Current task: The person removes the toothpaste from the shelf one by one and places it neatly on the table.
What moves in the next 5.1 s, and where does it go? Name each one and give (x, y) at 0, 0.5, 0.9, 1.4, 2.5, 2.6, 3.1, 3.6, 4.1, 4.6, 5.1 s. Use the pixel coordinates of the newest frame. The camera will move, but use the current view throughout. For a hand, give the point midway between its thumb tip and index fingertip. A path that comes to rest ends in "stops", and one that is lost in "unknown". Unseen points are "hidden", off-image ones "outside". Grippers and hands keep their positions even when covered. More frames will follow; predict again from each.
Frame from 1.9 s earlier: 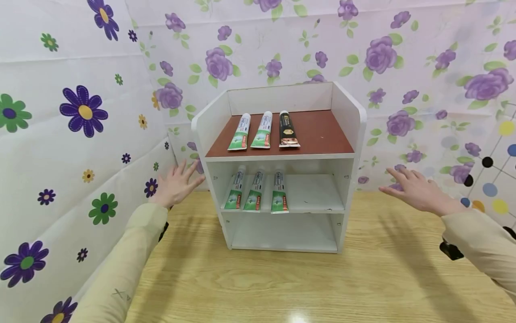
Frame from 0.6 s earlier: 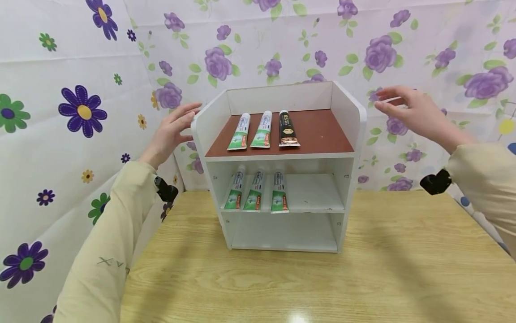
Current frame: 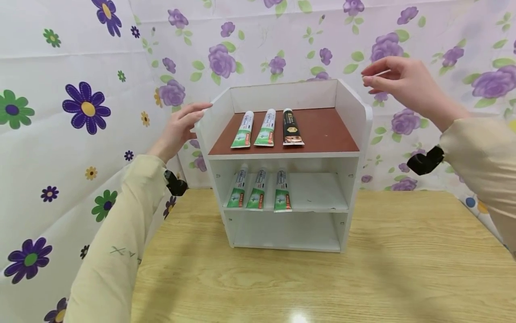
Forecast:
black toothpaste tube: (291, 127) (291, 127) (291, 127) (291, 127) (289, 128) (289, 127) (290, 125) (290, 111) (315, 87) (354, 76) (384, 90)
right hand: (358, 82) (325, 88) (314, 94) (293, 107) (284, 128) (283, 128) (284, 126) (286, 111) (310, 86) (352, 74) (381, 91)

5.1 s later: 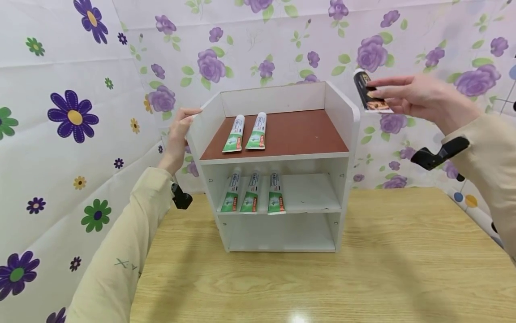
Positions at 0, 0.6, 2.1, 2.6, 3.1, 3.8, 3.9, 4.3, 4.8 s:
black toothpaste tube: (368, 92) (374, 145) (364, 213) (361, 217) (360, 217) (361, 217) (359, 217) stops
right hand: (366, 92) (370, 145) (359, 211) (354, 216) (353, 217) (356, 216) (357, 213) (359, 205) (355, 187)

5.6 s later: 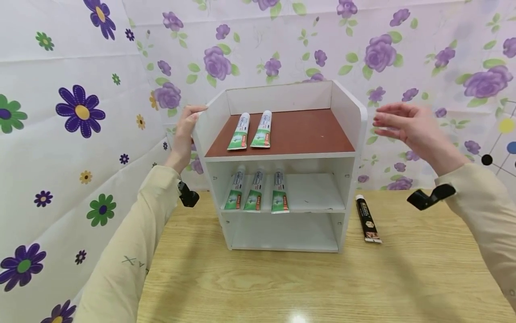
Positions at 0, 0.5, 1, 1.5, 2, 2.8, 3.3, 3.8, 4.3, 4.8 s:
green and white toothpaste tube: (263, 130) (263, 130) (263, 130) (263, 130) (263, 130) (261, 131) (262, 129) (266, 124) (270, 110) (292, 95)
right hand: (373, 116) (372, 88) (326, 80) (282, 103) (270, 121) (255, 129) (256, 128) (261, 123) (266, 110) (286, 95)

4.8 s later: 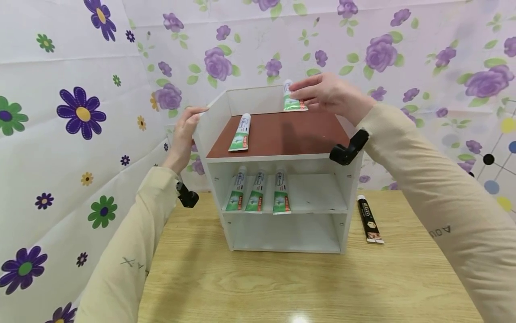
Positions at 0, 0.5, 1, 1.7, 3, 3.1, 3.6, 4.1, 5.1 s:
green and white toothpaste tube: (293, 96) (336, 76) (367, 83) (386, 131) (385, 211) (383, 212) (381, 219) (381, 218) (381, 223)
right hand: (287, 95) (332, 75) (364, 81) (384, 131) (380, 208) (379, 210) (376, 217) (375, 217) (379, 202)

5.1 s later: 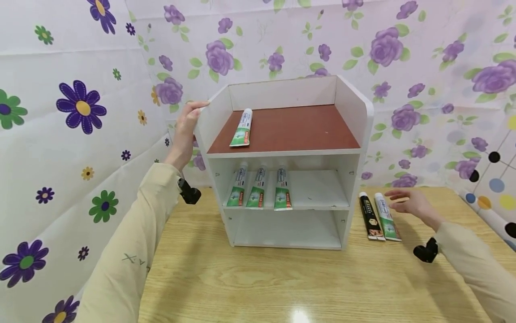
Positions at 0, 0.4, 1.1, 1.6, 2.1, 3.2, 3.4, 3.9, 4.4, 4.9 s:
right hand: (381, 199) (372, 179) (372, 115) (372, 86) (340, 73) (259, 120) (252, 124) (239, 126) (234, 129) (237, 126)

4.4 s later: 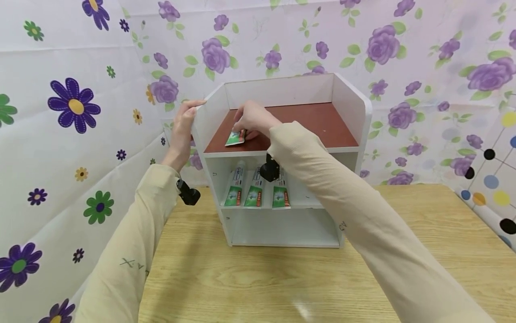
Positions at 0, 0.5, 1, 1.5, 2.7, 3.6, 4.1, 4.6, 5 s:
green and white toothpaste tube: (237, 131) (241, 127) (256, 108) (279, 90) (377, 72) (395, 130) (401, 165) (403, 189) (407, 207)
right hand: (231, 127) (235, 125) (250, 108) (272, 86) (370, 70) (389, 126) (394, 160) (394, 185) (398, 203)

